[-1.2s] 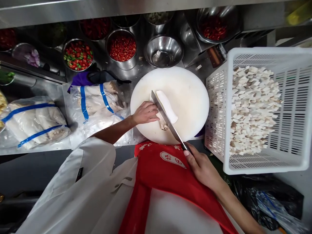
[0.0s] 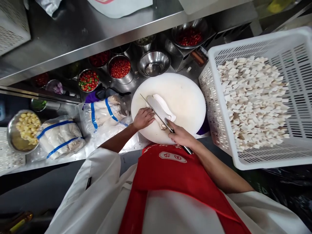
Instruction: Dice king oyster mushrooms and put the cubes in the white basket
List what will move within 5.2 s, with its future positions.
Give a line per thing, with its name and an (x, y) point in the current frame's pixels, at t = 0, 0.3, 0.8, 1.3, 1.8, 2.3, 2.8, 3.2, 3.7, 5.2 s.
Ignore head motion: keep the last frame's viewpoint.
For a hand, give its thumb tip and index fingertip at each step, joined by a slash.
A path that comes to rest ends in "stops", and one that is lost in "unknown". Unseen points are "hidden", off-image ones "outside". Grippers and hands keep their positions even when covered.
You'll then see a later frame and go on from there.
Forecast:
steel cleaver with black handle: (161, 117) (189, 115) (185, 126) (177, 128) (173, 126) (162, 123) (161, 124) (157, 119) (159, 122) (178, 106)
king oyster mushroom: (159, 114) (162, 110) (153, 121) (148, 120) (155, 122) (154, 122) (154, 122) (154, 122) (154, 122) (161, 117)
left hand: (155, 120)/(154, 114) (156, 113)/(162, 108) (146, 124)/(155, 117) (152, 128)/(156, 122) (156, 129)/(163, 126) (154, 129)/(152, 119) (156, 131)/(155, 123) (156, 131)/(156, 123) (155, 131)/(155, 124) (167, 111)/(166, 106)
right hand: (170, 135)/(166, 121) (195, 149)/(188, 132) (197, 158)/(188, 139) (191, 155)/(180, 137) (188, 148)/(177, 137) (175, 141)/(173, 138) (174, 145)/(174, 144) (167, 140)/(166, 135) (171, 144)/(166, 141) (188, 126)/(187, 126)

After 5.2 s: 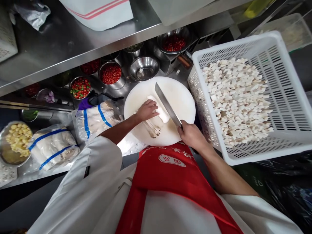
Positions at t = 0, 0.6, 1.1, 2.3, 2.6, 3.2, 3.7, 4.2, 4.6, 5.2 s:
steel cleaver with black handle: (169, 108) (161, 105) (162, 108) (192, 120) (182, 121) (171, 112) (172, 113) (169, 106) (163, 106) (165, 109)
king oyster mushroom: (154, 120) (154, 120) (154, 121) (154, 120) (152, 121) (153, 107) (152, 109) (152, 107) (151, 108) (147, 111)
left hand: (159, 113)/(158, 109) (157, 114)/(158, 109) (158, 112)/(157, 110) (152, 123)/(162, 116) (150, 128)/(156, 116) (151, 114)/(148, 103) (154, 114)/(150, 106) (155, 114)/(151, 106) (154, 114)/(150, 106) (149, 118)/(145, 109)
right hand: (179, 126)/(179, 126) (171, 123)/(172, 123) (173, 126)/(174, 128) (193, 142)/(192, 144) (187, 143)/(184, 139) (181, 132)/(177, 124) (182, 134)/(181, 132) (179, 129)/(179, 129) (173, 126)/(173, 126) (173, 131)/(175, 132)

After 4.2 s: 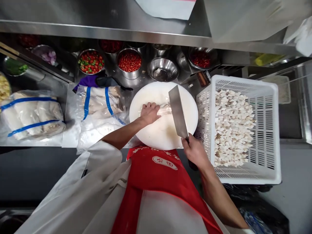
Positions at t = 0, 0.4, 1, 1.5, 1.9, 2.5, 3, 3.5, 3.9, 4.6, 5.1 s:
steel cleaver with black handle: (179, 114) (171, 112) (174, 116) (165, 121) (158, 118) (158, 118) (156, 121) (160, 118) (177, 120) (176, 124) (167, 129)
king oyster mushroom: (160, 110) (158, 110) (154, 111) (151, 113) (148, 113) (146, 113) (145, 114) (147, 112) (163, 110) (167, 113) (162, 123)
left hand: (160, 116)/(158, 108) (160, 117)/(158, 107) (153, 118)/(152, 109) (150, 119)/(149, 110) (147, 119)/(148, 111) (145, 119)/(146, 114) (142, 120)/(143, 118) (143, 122)/(143, 111) (160, 120)/(158, 108) (169, 124)/(168, 110) (168, 121)/(168, 111)
right hand: (182, 138)/(181, 138) (176, 134)/(175, 133) (176, 138)/(175, 140) (171, 140)/(170, 142) (166, 140)/(166, 141) (162, 140)/(163, 141) (159, 144)/(159, 143) (163, 146)/(162, 138) (176, 144)/(178, 133) (172, 139)/(174, 141) (158, 141)/(161, 142)

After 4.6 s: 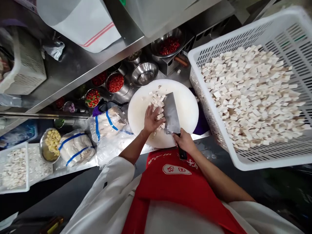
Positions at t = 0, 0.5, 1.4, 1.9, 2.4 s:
steel cleaver with black handle: (172, 117) (163, 125) outside (199, 109) (165, 97)
king oyster mushroom: (158, 110) (157, 122) (278, 83) hidden hidden
left hand: (165, 120)/(159, 108) (162, 117)/(158, 109) (286, 84)/(287, 80) (148, 90)/(147, 90) (161, 100)/(160, 89)
right hand: (173, 134)/(177, 135) (159, 140)/(162, 140) (299, 121)/(307, 122) (207, 130)/(210, 134) (173, 112)/(177, 111)

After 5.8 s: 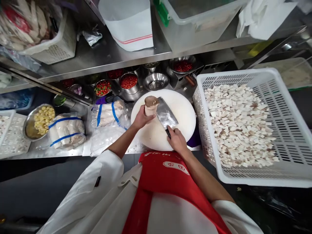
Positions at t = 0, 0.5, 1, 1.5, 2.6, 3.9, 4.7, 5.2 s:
steel cleaver with black handle: (166, 116) (170, 120) (161, 121) (160, 120) (156, 116) (153, 119) (155, 123) (149, 116)
king oyster mushroom: (151, 107) (154, 123) (155, 124) (155, 124) (154, 122) stops
left hand: (155, 115)/(149, 106) (153, 132)/(155, 123) (158, 129)/(154, 122) (159, 130)/(155, 123) (155, 129)/(153, 121) stops
right hand: (168, 136)/(168, 126) (180, 142)/(177, 136) (177, 144)/(172, 138) (177, 145)/(174, 142) (171, 138)/(169, 138) (167, 139)/(166, 138) (170, 145)/(168, 143) (162, 135)/(162, 135)

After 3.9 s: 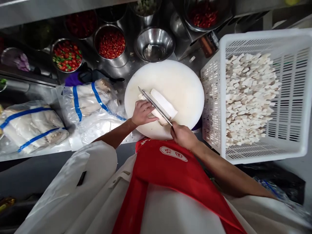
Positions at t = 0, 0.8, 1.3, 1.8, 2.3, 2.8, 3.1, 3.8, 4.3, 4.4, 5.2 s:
steel cleaver with black handle: (156, 107) (163, 117) (151, 104) (160, 113) (157, 118) (192, 107) (205, 119) (193, 124) (188, 122) (188, 122) (179, 116)
king oyster mushroom: (156, 110) (155, 110) (155, 108) (156, 109) (157, 107) (160, 106) (161, 106) (156, 115) (153, 114) (154, 115) (155, 121)
left hand: (157, 120)/(153, 109) (156, 118)/(152, 109) (156, 119)/(152, 109) (157, 119)/(151, 108) (152, 118)/(148, 108) (153, 112)/(160, 97) (157, 114)/(169, 104) (158, 122)/(160, 113) (160, 124)/(165, 112) (162, 123)/(166, 113) (144, 122)/(152, 111)
right hand: (173, 130)/(171, 128) (181, 142)/(177, 138) (169, 127)/(168, 126) (176, 134)/(174, 130) (167, 138)/(161, 123) (192, 141)/(187, 129) (200, 150)/(196, 138) (192, 153)/(189, 139) (188, 152)/(184, 139) (189, 152)/(185, 140) (198, 134)/(187, 127)

